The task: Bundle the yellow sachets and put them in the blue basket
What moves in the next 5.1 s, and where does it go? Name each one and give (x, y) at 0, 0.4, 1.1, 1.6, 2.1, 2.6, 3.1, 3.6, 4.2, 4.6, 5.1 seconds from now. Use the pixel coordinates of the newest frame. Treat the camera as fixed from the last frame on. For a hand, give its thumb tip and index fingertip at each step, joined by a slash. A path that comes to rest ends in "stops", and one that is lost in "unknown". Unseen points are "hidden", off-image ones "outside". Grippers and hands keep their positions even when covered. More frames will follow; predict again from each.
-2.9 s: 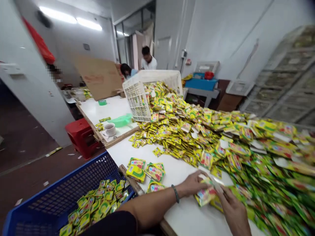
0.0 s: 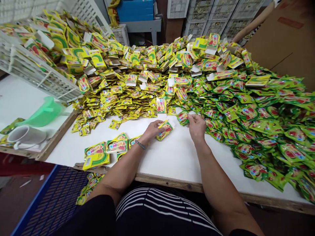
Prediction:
yellow-green candy box: (164, 130) (166, 132) (159, 128) (161, 135) (168, 137) (166, 133) (168, 129) (167, 133) (168, 134) (164, 133) (163, 132)
green sachet: (183, 118) (177, 123) (166, 119) hidden hidden hidden hidden hidden hidden hidden hidden
yellow sachet: (171, 111) (171, 111) (171, 112) (177, 127) (179, 130) (172, 125) hidden hidden hidden hidden hidden
left hand: (170, 128)/(166, 124) (172, 129)/(168, 124) (164, 121)/(160, 120) (168, 130)/(166, 126) (176, 136)/(173, 130) (173, 129)/(170, 123) (171, 121)/(166, 116) (172, 126)/(166, 119) (172, 127)/(170, 121) (169, 123)/(168, 121) (167, 122)/(164, 118)
right hand: (186, 115)/(184, 118) (177, 123)/(180, 124) (172, 116)/(167, 111) (177, 126)/(179, 123) (176, 130)/(176, 126) (175, 124)/(177, 118) (178, 120)/(181, 114) (173, 125)/(171, 121) (175, 125)/(175, 125) (173, 127)/(169, 126) (169, 128)/(168, 118)

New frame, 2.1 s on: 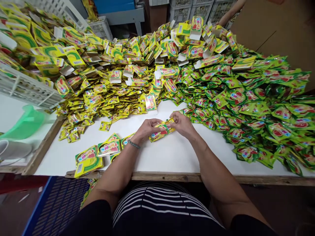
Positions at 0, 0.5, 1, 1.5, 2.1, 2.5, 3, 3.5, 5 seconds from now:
yellow-green candy box: (159, 133) (157, 129) (158, 125) (158, 130) (159, 130) (155, 130) (154, 129) (142, 137) hidden
yellow sachet: (170, 125) (162, 120) hidden hidden hidden hidden hidden hidden hidden
left hand: (166, 131)/(164, 125) (163, 125)/(160, 119) (160, 117)/(156, 111) (162, 121)/(156, 115) (162, 123)/(160, 116) (157, 120)/(158, 117) (155, 118)/(153, 114) (146, 130)/(142, 123) unknown
right hand: (168, 125)/(167, 121) (165, 119)/(167, 113) (167, 115)/(170, 108) (163, 121)/(161, 116) (164, 120)/(165, 120) (162, 123)/(159, 122) (158, 124)/(157, 114) (154, 138)/(155, 117) (34, 221)/(23, 199)

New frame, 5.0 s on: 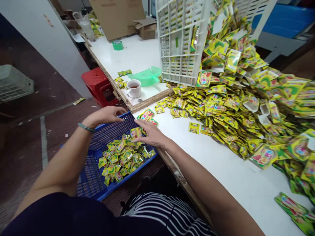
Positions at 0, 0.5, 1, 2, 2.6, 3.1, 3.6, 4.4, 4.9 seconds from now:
yellow-green candy box: (263, 156) (263, 156) (263, 156) (259, 163) (232, 167) (229, 162) (230, 163) (251, 177) (248, 181)
yellow sachet: hidden hidden hidden (256, 183) (242, 187) (235, 184) (241, 190) (288, 194) (288, 191)
right hand: (132, 140)/(133, 120) (139, 132)/(135, 127) (191, 133)/(193, 125) (273, 169)/(269, 164) (244, 182)/(247, 186) (234, 180)/(235, 177) (238, 184)/(243, 188) (281, 188)/(272, 184) (299, 189)/(294, 183)

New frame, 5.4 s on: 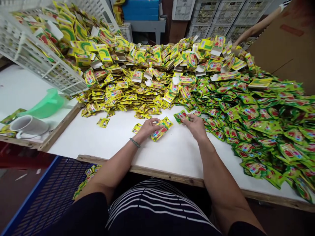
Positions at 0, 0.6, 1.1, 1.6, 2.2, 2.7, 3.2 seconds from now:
green sachet: hidden (193, 122) (180, 119) (172, 127) hidden hidden hidden
left hand: (166, 127)/(161, 123) (168, 128)/(165, 123) (167, 128)/(164, 123) (170, 133)/(170, 127) (168, 131)/(166, 125) (161, 127)/(159, 118) (162, 129)/(160, 124)

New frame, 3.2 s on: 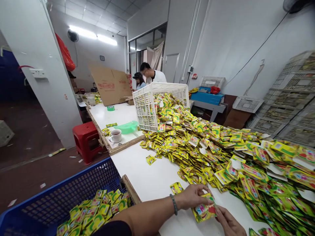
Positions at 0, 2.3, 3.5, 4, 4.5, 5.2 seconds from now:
yellow-green candy box: (204, 210) outside stops
yellow-green candy box: hidden (233, 175) (233, 175) (233, 175) (232, 182) (229, 194)
yellow sachet: hidden (214, 202) (219, 205) (225, 211) (235, 206) hidden
green sachet: hidden (231, 221) (229, 206) (235, 208) (245, 208) (285, 221)
left hand: (218, 207)/(213, 199) (214, 203)/(209, 195) (223, 199)/(220, 190) (231, 206)/(224, 190) unknown
right hand: (217, 208)/(214, 204) (227, 216)/(231, 216) (228, 203)/(232, 210) (231, 203)/(234, 207) (241, 203)/(235, 203) (276, 213)/(272, 215)

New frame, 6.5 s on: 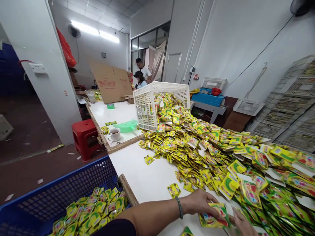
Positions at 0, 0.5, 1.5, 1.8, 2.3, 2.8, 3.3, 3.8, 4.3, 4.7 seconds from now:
yellow-green candy box: (215, 216) (215, 211) (215, 210) (214, 207) (210, 216) outside stops
yellow-green candy box: hidden (244, 215) (244, 215) (244, 215) (244, 215) (244, 213) (220, 214) stops
yellow sachet: (174, 190) (174, 190) (174, 190) (174, 190) (174, 190) (174, 190) (179, 190) (210, 193) (221, 205) (220, 208)
green sachet: outside outside outside outside outside outside outside outside (240, 218) (237, 215)
left hand: (226, 223)/(222, 211) (227, 211)/(221, 194) (231, 207)/(226, 196) (229, 201)/(224, 193) (230, 218)/(227, 208) (206, 176)/(200, 176) (189, 193)/(187, 184) (219, 194)/(210, 188) (223, 203)/(223, 196) (229, 206)/(222, 197)

